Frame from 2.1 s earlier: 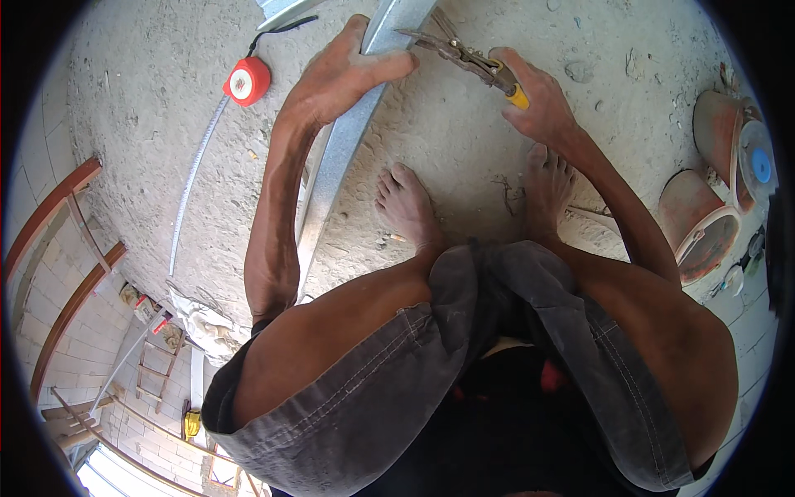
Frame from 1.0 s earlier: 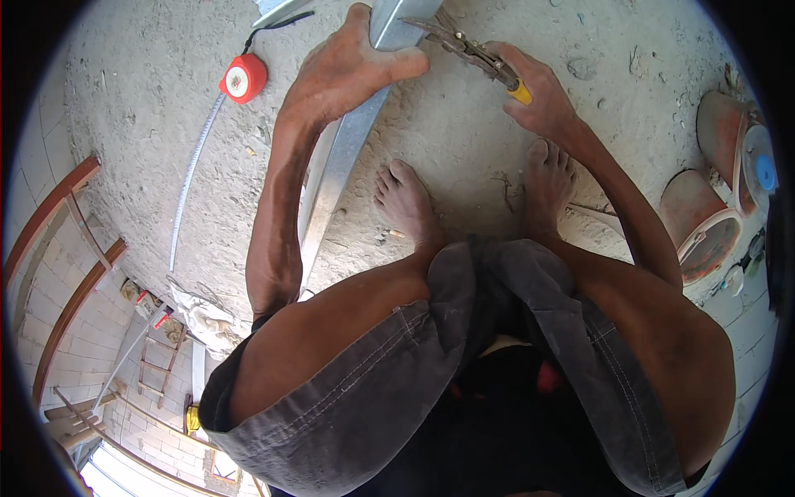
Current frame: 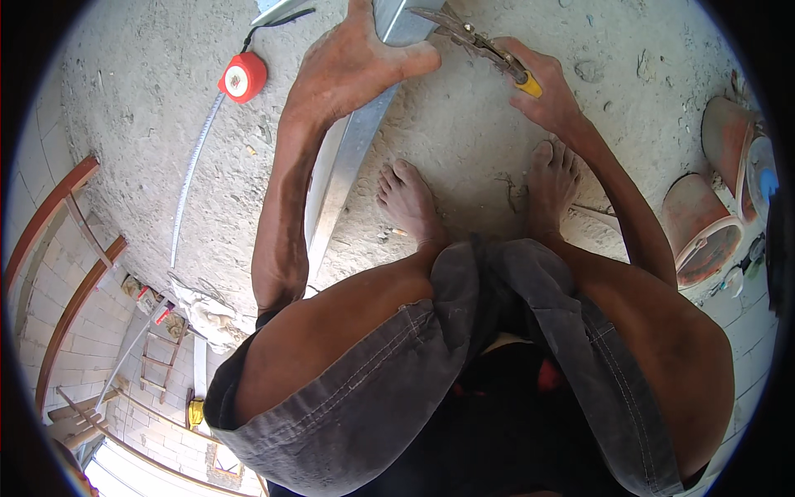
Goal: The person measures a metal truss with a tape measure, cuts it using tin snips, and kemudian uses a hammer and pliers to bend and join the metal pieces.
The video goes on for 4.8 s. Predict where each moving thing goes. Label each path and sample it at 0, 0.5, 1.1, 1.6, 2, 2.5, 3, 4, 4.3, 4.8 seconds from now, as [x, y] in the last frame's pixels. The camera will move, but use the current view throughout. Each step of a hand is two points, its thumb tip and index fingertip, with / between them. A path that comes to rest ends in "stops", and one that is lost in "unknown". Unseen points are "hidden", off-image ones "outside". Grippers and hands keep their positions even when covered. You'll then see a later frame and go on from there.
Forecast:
yellow-handled tin snips: [487, 47] [485, 43] [487, 54] [535, 85] [593, 64] [433, 5] [227, 76] [407, 83] [357, 225] [414, 358]
silver metal channel: [363, 118] [362, 130] [378, 107] [344, 82] [380, 33] [363, 10] stops
left hand: [429, 60]/[363, 15] [436, 49]/[376, 8] [418, 60]/[367, 32] [381, 65]/[343, 40] [390, 90]/[338, 61] [466, 267]/[449, 245] [404, 275]/[353, 285] [414, 256]/[357, 171] [362, 272]/[225, 151] [397, 271]/[323, 290]
right hand: [512, 92]/[499, 46] [507, 82]/[504, 49] [547, 106]/[544, 70] [597, 158]/[588, 131] [667, 271]/[625, 238] [645, 256]/[579, 224] [628, 349]/[502, 161] [628, 364]/[597, 234] [588, 289]/[596, 225] [601, 290]/[646, 347]

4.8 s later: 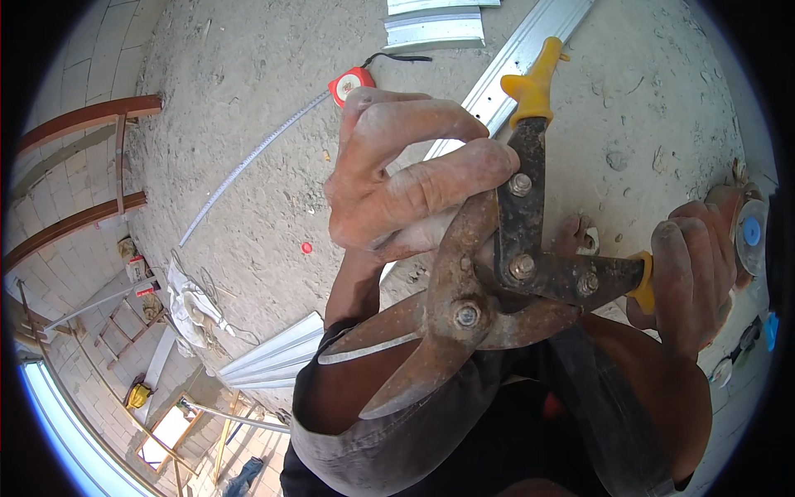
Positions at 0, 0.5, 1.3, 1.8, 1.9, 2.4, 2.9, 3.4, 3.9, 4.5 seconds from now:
yellow-handled tin snips: [515, 267] [481, 283] [429, 264] [443, 154] [453, 127] [463, 115] [469, 100] [508, 130] [443, 195] [450, 195]
left hand: [513, 201]/[516, 152] [496, 218]/[482, 179] [523, 260]/[530, 194] [519, 194]/[494, 190] [504, 175]/[485, 170] [488, 173]/[491, 150] [488, 174]/[493, 153] [476, 203]/[487, 128] [457, 253]/[459, 146] [490, 256]/[440, 151]
right hand: [626, 226]/[659, 230] [595, 236]/[611, 235] [579, 251]/[598, 230] [588, 210]/[574, 169] [586, 198]/[564, 160] [585, 184]/[542, 154] [600, 191]/[547, 164] [583, 208]/[540, 206] [578, 233]/[545, 219] [557, 230]/[533, 218]

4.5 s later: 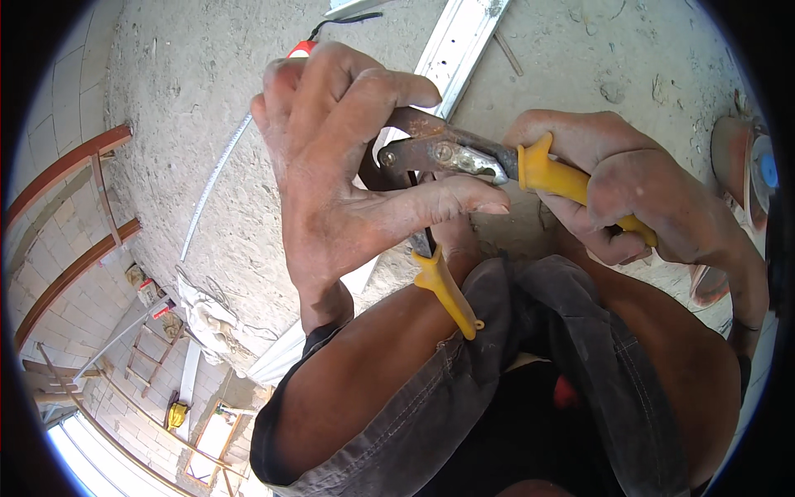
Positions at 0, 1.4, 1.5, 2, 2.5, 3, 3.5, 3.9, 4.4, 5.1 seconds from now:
yellow-handled tin snips: [429, 152] [550, 113] [546, 115] [564, 95] [625, 52] [645, 72] stops
silver metal channel: [447, 65] [447, 65] [447, 65] [447, 65] [422, 88] [468, 125] [492, 79] [449, 53] [392, 2] hidden
left hand: [483, 223]/[395, 99] [517, 163]/[516, 136] [525, 165]/[522, 136] [498, 138]/[441, 78] [432, 149]/[388, 119] [459, 171]/[412, 115] [503, 113]/[465, 64] [492, 82]/[454, 42] [403, 123]/[401, 91] [252, 231]/[233, 278]
right hand: [566, 180]/[534, 167] [613, 208]/[525, 181] [620, 211]/[533, 181] [592, 162]/[556, 146] [648, 89]/[652, 64] unknown

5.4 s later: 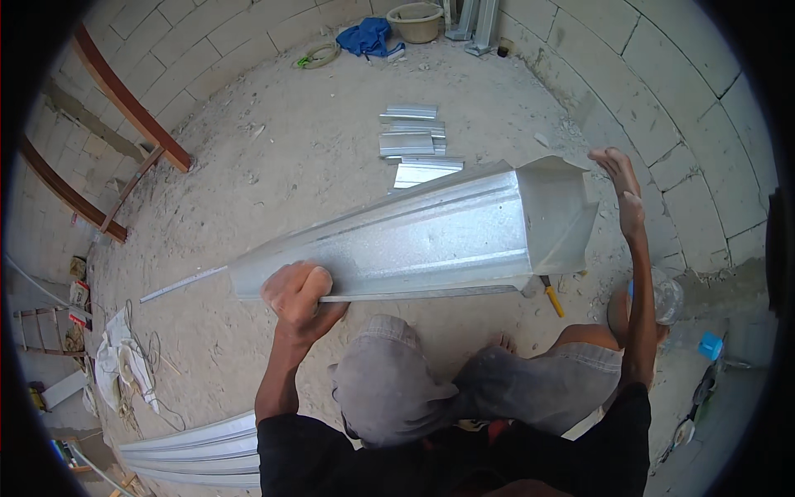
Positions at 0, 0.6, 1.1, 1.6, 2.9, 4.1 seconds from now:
silver metal channel: [478, 230] [405, 90] [414, 124] [469, 213] [426, 73] [359, 150]
left hand: [342, 280]/[316, 297] [440, 198]/[426, 196] [441, 247]/[391, 167] [495, 145]/[490, 156] [462, 210]/[443, 155] [227, 226]/[228, 168]
right hand: [628, 195]/[602, 150] [530, 257]/[524, 184] [532, 257]/[543, 188] [505, 141]/[497, 120] [500, 177]/[491, 101] [589, 205]/[576, 152]

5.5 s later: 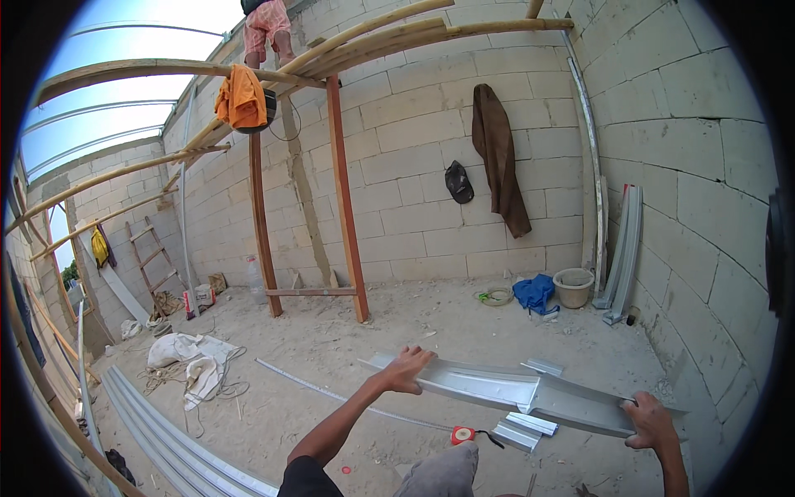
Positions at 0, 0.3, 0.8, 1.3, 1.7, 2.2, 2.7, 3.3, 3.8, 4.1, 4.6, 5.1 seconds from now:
silver metal channel: [509, 390] [538, 351] [499, 389] [534, 335] [508, 389] [518, 355] [524, 366] [532, 389] [520, 421] [559, 442] [621, 463] [618, 449]
silver metal channel piece: hidden hidden hidden hidden hidden hidden hidden [538, 468] [529, 491] [529, 491] [532, 492] [570, 473]
left hand: [416, 389]/[433, 357] [442, 374]/[458, 337] [395, 374]/[419, 344] [517, 429]/[525, 394] [398, 364]/[422, 332] [513, 442]/[518, 413] [420, 355]/[437, 319] [521, 429]/[528, 405] [519, 441]/[520, 442] [564, 443]/[561, 453] outside [565, 481]/[552, 486]
right hand: [627, 440]/[626, 403] [573, 441]/[592, 399] [631, 453]/[624, 418] [541, 420]/[559, 378] [639, 446]/[631, 411] [538, 435]/[554, 391] [622, 447]/[626, 405] [565, 445]/[556, 430] [564, 462]/[560, 451] [562, 469]/[554, 457] [635, 465]/[634, 473] [595, 485]/[603, 471]

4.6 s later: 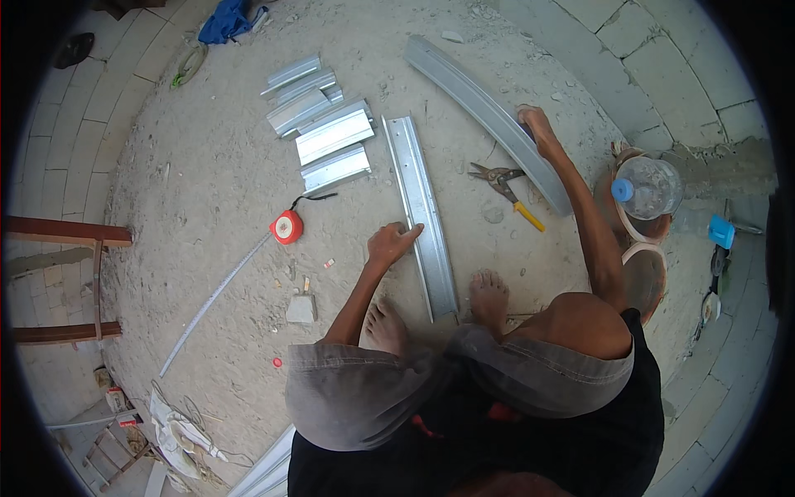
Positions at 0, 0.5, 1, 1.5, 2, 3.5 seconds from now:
silver metal channel: [499, 118] [485, 108] stops
silver metal channel piece: [421, 214] [451, 172] [429, 123] stops
red tape measure: [287, 227] [287, 227] [287, 227] [306, 231] [331, 299] [367, 401]
left hand: [422, 230]/[399, 240] [447, 176]/[436, 186] [344, 202]/[308, 187] [327, 238]/[310, 217] [367, 286]/[354, 275] [362, 386]/[376, 367]
right hand: [519, 113]/[523, 121] [489, 160]/[483, 137] [506, 219]/[488, 210] [416, 273]/[404, 256] [355, 279]/[357, 290] [266, 285]/[267, 296]

